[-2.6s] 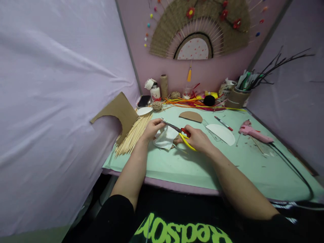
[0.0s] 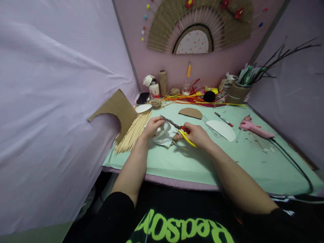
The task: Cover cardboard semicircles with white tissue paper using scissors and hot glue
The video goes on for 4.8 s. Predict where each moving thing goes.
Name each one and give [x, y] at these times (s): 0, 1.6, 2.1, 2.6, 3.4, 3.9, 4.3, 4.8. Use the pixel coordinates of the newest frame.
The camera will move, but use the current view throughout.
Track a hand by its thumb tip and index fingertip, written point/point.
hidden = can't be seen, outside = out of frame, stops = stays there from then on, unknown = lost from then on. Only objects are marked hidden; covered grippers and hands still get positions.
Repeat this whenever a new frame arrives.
scissors with red and yellow handles: [180, 129] [188, 127] stops
white tissue with faint print: [165, 134] hidden hidden [151, 125] [157, 128] [166, 129] stops
right hand: [177, 135]/[186, 134] [186, 148]/[186, 145] unknown

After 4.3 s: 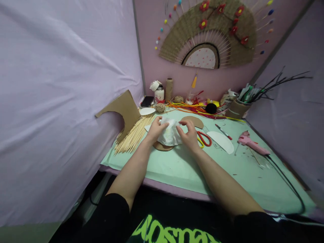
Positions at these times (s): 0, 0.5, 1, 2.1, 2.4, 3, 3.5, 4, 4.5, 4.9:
white tissue with faint print: [170, 132] [171, 133] [168, 132] [166, 128] [168, 127] [177, 127] [205, 123] [204, 124] [208, 124] [196, 134]
plain white tissue sheet: [147, 128] [147, 128] [147, 128] [147, 128] [147, 128] [147, 128] [165, 131] [164, 117] [177, 121] [177, 121]
brown cardboard semicircle: [163, 146] [163, 146] [163, 146] [163, 146] [163, 146] [163, 146] [163, 146] [163, 146] [170, 143] [169, 145]
left hand: [170, 123]/[166, 119] [172, 124]/[169, 119] [169, 124]/[169, 119] [164, 120]/[163, 116] [165, 119]/[164, 115] [160, 117]/[157, 115] [163, 146]/[164, 137] [158, 111]/[156, 112] [166, 141]/[165, 135] [163, 150]/[163, 137]
right hand: [178, 126]/[180, 124] [184, 123]/[184, 125] [178, 126]/[177, 128] unknown

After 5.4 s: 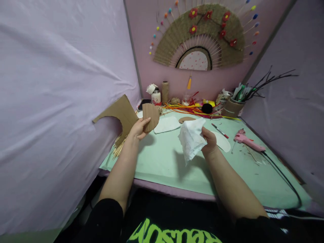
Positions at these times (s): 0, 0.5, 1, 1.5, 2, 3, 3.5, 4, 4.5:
scissors with red and yellow handles: [192, 135] [193, 135] [183, 128] [177, 132] [178, 132] [191, 126] [188, 128] [197, 124] [193, 128]
white tissue with faint print: [192, 138] [174, 161] stops
brown cardboard semicircle: [150, 117] [160, 121] [156, 122] [156, 122] [158, 123] [161, 122] [174, 131] [178, 131] [171, 127]
left hand: [152, 119]/[151, 117] [162, 121]/[162, 118] [161, 123]/[159, 120] [160, 123]/[158, 120] [162, 124]/[160, 121] [164, 124]/[163, 120] [175, 129]/[175, 126] [174, 129]/[181, 133] [179, 129]/[177, 125]
right hand: [196, 126]/[188, 127] [195, 138]/[198, 138] [182, 135]/[186, 132] [176, 138]/[179, 132] [178, 137]/[180, 133] [186, 128]/[187, 132] [181, 131]/[184, 132] [186, 131]/[192, 127] [183, 132]/[186, 130]

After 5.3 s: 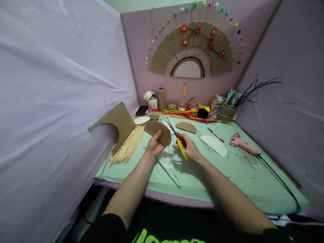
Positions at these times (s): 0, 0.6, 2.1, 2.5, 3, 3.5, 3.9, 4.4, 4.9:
scissors with red and yellow handles: [178, 138] [177, 137] [188, 134] [188, 136] [187, 141] [186, 141] [186, 141] [186, 142] [192, 133]
brown cardboard semicircle: [158, 132] [158, 132] [173, 142] [169, 143] [171, 147] [171, 148] [170, 147] [170, 147] [169, 141]
left hand: [161, 129]/[164, 127] [162, 129]/[165, 126] [167, 130]/[168, 131] [169, 133]/[169, 135] [172, 136]/[174, 136] [171, 136]/[173, 137] [172, 135]/[173, 136] [172, 136]/[171, 138] [165, 130]/[164, 130]
right hand: [173, 145]/[178, 142] [173, 144]/[177, 142] [179, 139]/[185, 135] [183, 141]/[186, 137] [185, 147]/[185, 142] [184, 148]/[187, 144] [184, 148]/[188, 145] [182, 147]/[194, 147] [185, 135]/[191, 138]

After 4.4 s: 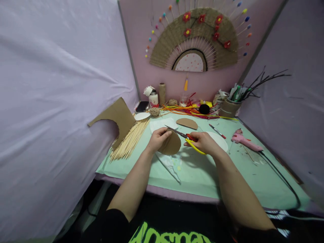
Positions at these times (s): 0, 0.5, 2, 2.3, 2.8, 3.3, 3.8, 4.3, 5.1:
scissors with red and yellow handles: [186, 138] [193, 129] [195, 127] [196, 128] [195, 128] [193, 128] [188, 134] [181, 139] [181, 140]
brown cardboard semicircle: [171, 143] [169, 138] [176, 132] [176, 133] [177, 142] [173, 139] [167, 137] [163, 141] [163, 142]
left hand: [172, 132]/[172, 134] [165, 126]/[164, 126] [171, 131]/[173, 132] [171, 132]/[173, 131] [178, 135]/[177, 131] [175, 133]/[175, 130] [168, 130]/[167, 127] [164, 135]/[165, 131] [164, 137]/[164, 133]
right hand: [183, 143]/[194, 143] [186, 131]/[191, 134] [183, 131]/[188, 132] [185, 130]/[188, 132] [182, 132]/[188, 132] [181, 133]/[186, 132] [182, 140]/[186, 135] [177, 146]/[182, 142] [177, 147]/[184, 145]

